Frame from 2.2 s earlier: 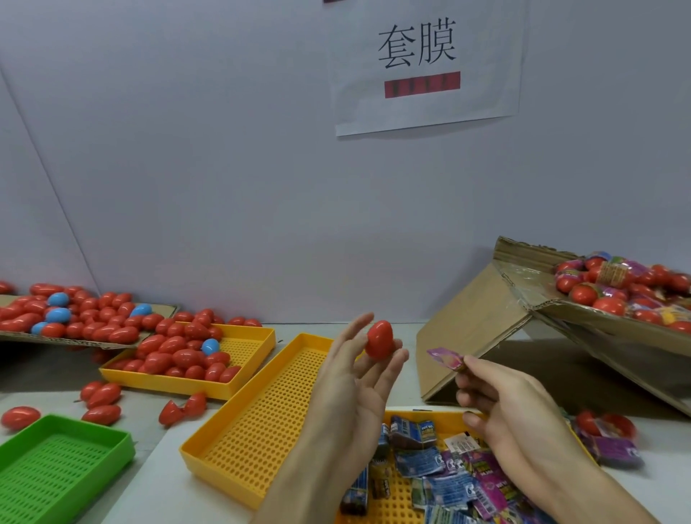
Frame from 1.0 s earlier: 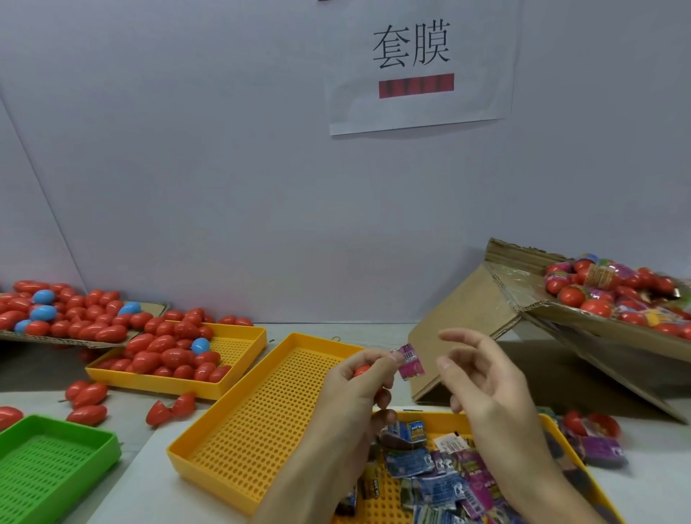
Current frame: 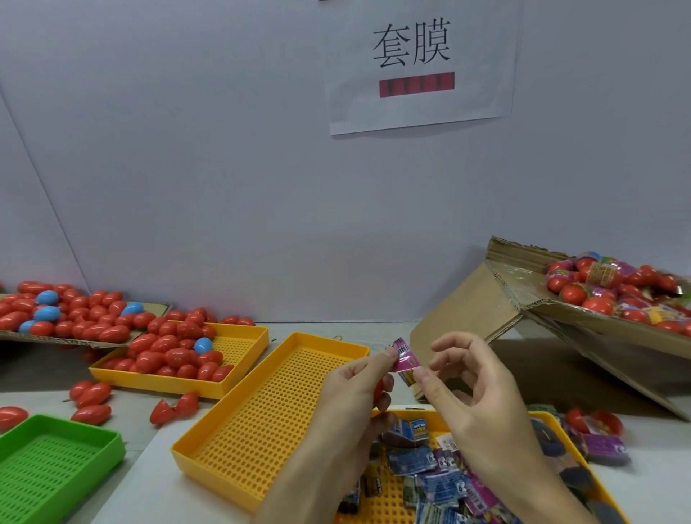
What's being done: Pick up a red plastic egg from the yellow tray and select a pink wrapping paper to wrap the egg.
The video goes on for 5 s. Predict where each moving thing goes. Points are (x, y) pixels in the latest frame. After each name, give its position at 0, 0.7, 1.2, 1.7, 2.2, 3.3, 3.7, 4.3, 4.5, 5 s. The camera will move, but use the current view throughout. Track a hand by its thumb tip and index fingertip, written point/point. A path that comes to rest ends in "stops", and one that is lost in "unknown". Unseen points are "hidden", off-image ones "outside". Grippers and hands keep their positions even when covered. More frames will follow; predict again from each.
red plastic egg: (378, 390) (378, 391) (381, 399) (376, 394) (380, 384) (410, 379) stops
pink wrapper sleeve: (405, 360) (408, 369) (408, 377) (403, 378) (436, 372) (425, 373) (424, 373) (428, 375) (425, 375) (422, 373)
left hand: (404, 348)/(406, 365) (405, 350)/(412, 366) (406, 361)/(409, 377) (402, 355)/(403, 371) (395, 360)/(408, 364) (423, 387)/(412, 358) (422, 382)/(411, 357) (429, 383)/(415, 364) (431, 385)/(415, 365) (426, 371)/(429, 359)
right hand: (419, 375)/(425, 350) (407, 377)/(400, 380) (406, 389)/(397, 388) (408, 385)/(394, 386) (442, 359)/(431, 370) (431, 371)/(425, 363) (433, 370)/(424, 369) (435, 369)/(424, 369) (433, 374)/(422, 371) (427, 374)/(419, 372)

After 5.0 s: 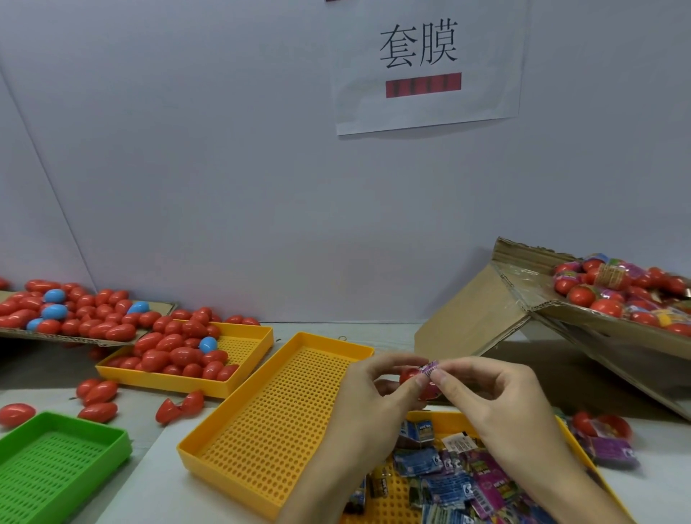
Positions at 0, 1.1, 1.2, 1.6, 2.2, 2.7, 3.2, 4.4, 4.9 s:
red plastic egg: (417, 381) (423, 374) (420, 377) (420, 374) (418, 377) (411, 376) (428, 370) (426, 370) (416, 372)
pink wrapper sleeve: (429, 374) (425, 369) (416, 369) (426, 364) (423, 369) (416, 366) (429, 365) (427, 365) (420, 369)
left hand: (432, 372)/(435, 360) (422, 355)/(423, 356) (423, 357)/(442, 375) (415, 345)/(447, 372) (426, 346)/(449, 384) (444, 361)/(458, 399) (413, 344)/(457, 371) (404, 351)/(440, 368) (399, 349)/(441, 366)
right hand: (434, 375)/(426, 373) (404, 396)/(414, 357) (404, 401)/(410, 361) (403, 397)/(414, 350) (408, 401)/(408, 354) (411, 395)/(410, 352) (416, 394)/(417, 344) (423, 406)/(424, 346) (416, 401)/(416, 349)

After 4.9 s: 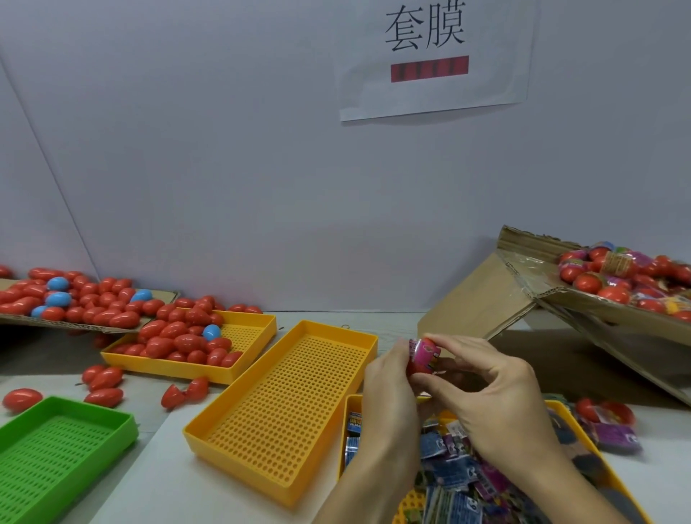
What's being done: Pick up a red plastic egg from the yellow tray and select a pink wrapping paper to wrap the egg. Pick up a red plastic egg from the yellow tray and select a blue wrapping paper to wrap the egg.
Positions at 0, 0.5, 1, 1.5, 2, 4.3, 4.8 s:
red plastic egg: (254, 310) (254, 310) (254, 310) (254, 310) (254, 310) (254, 310) (264, 301)
left hand: (403, 335)/(446, 352) (405, 337)/(461, 368) (430, 334)/(466, 355) (413, 331)/(458, 359) (424, 334)/(459, 355) (293, 302)/(299, 297) (254, 303)/(244, 302)
right hand: (421, 386)/(420, 335) (429, 378)/(425, 339) (424, 375)/(416, 340) (419, 371)/(417, 338) (426, 369)/(423, 338) (431, 374)/(415, 376) (421, 386)/(405, 383)

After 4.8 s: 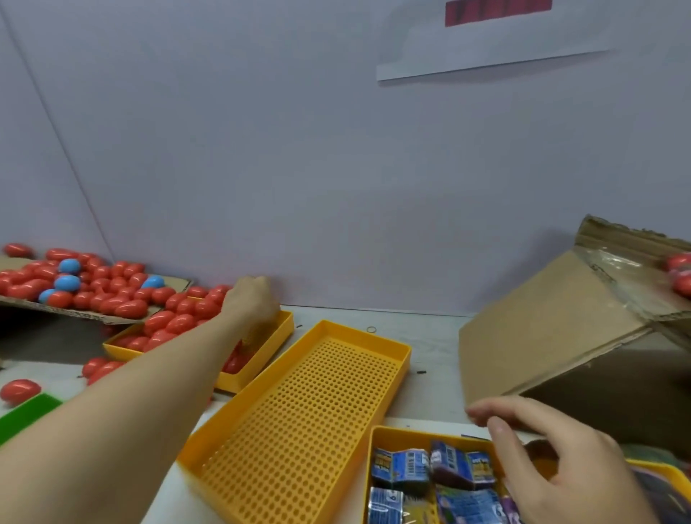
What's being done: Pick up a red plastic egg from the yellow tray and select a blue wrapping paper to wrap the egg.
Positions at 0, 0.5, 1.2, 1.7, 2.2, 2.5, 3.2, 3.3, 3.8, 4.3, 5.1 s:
red plastic egg: (281, 301) (292, 289) hidden (442, 482) (472, 502) (495, 514) outside outside outside outside outside
blue wrapper sleeve: (462, 466) (462, 466) (462, 466) (462, 466) (455, 472) (492, 453) (526, 430) (524, 428) (475, 410) (466, 416) (478, 405)
left hand: (271, 296)/(261, 294) (280, 292)/(272, 287) (467, 343)/(486, 351) (416, 362)/(427, 373) (433, 367)/(439, 369) (441, 381)/(451, 387) (486, 487)/(485, 487) (465, 495)/(468, 491) (504, 427)/(492, 438) (492, 420)/(475, 425) (459, 385)/(471, 389)
right hand: (473, 427)/(453, 425) (483, 421)/(472, 438) (464, 485)/(440, 483) (453, 469)/(451, 476) (453, 479)/(472, 485) (471, 449)/(486, 455) (515, 390)/(527, 402) (518, 390)/(524, 400) (499, 415)/(469, 401) (468, 430)/(470, 382) (464, 425)/(478, 369)

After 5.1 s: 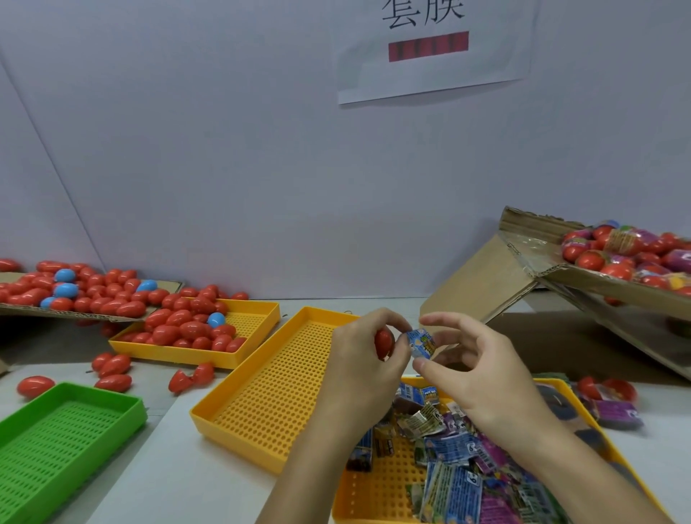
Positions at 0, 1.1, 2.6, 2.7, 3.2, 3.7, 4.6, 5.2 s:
red plastic egg: (384, 342) (373, 336) (368, 334) (370, 334) (371, 336) (381, 348) stops
blue wrapper sleeve: (420, 344) (420, 345) (416, 328) (419, 329) (416, 330) (425, 355) (420, 346) (417, 361)
left hand: (408, 332)/(415, 333) (414, 332)/(407, 333) (416, 326)/(416, 328) (419, 328)/(419, 329) (418, 330)/(417, 329) (428, 348)/(426, 349) (420, 346)/(434, 336) (409, 353)/(429, 344)
right hand: (410, 358)/(418, 317) (426, 345)/(416, 304) (437, 334)/(416, 314) (438, 330)/(417, 314) (444, 326)/(426, 315) (442, 323)/(413, 326) (433, 342)/(416, 323) (423, 353)/(411, 367)

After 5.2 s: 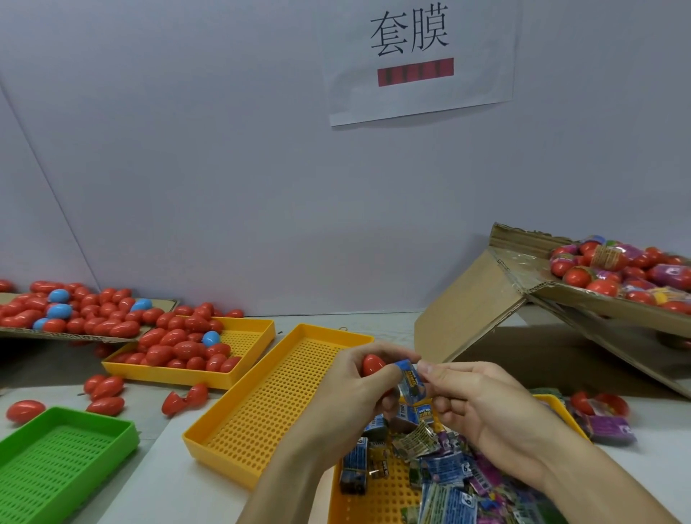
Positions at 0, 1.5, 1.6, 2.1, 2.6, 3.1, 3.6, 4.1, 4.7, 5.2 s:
red plastic egg: (374, 366) (409, 363) (409, 366) (408, 371) (406, 371) (404, 371) (402, 374) (403, 376) (398, 358) (408, 352)
blue wrapper sleeve: (410, 379) (433, 350) (430, 351) (417, 355) (422, 367) (425, 367) (421, 371) (418, 371) (412, 347) (419, 345)
left hand: (402, 372)/(421, 363) (407, 352)/(422, 355) (406, 353)/(423, 357) (417, 356)/(425, 352) (427, 376)/(421, 358) (431, 387)/(409, 354) (430, 391)/(412, 362) (435, 384)/(421, 358) (421, 351)/(407, 336) (423, 342)/(415, 340)
right hand: (415, 372)/(404, 387) (438, 347)/(436, 340) (436, 348)/(433, 341) (430, 363)/(424, 352) (426, 355)/(421, 354) (427, 355)/(419, 354) (424, 360)/(419, 358) (421, 359)/(418, 362) (401, 401)/(406, 342) (408, 384)/(416, 338)

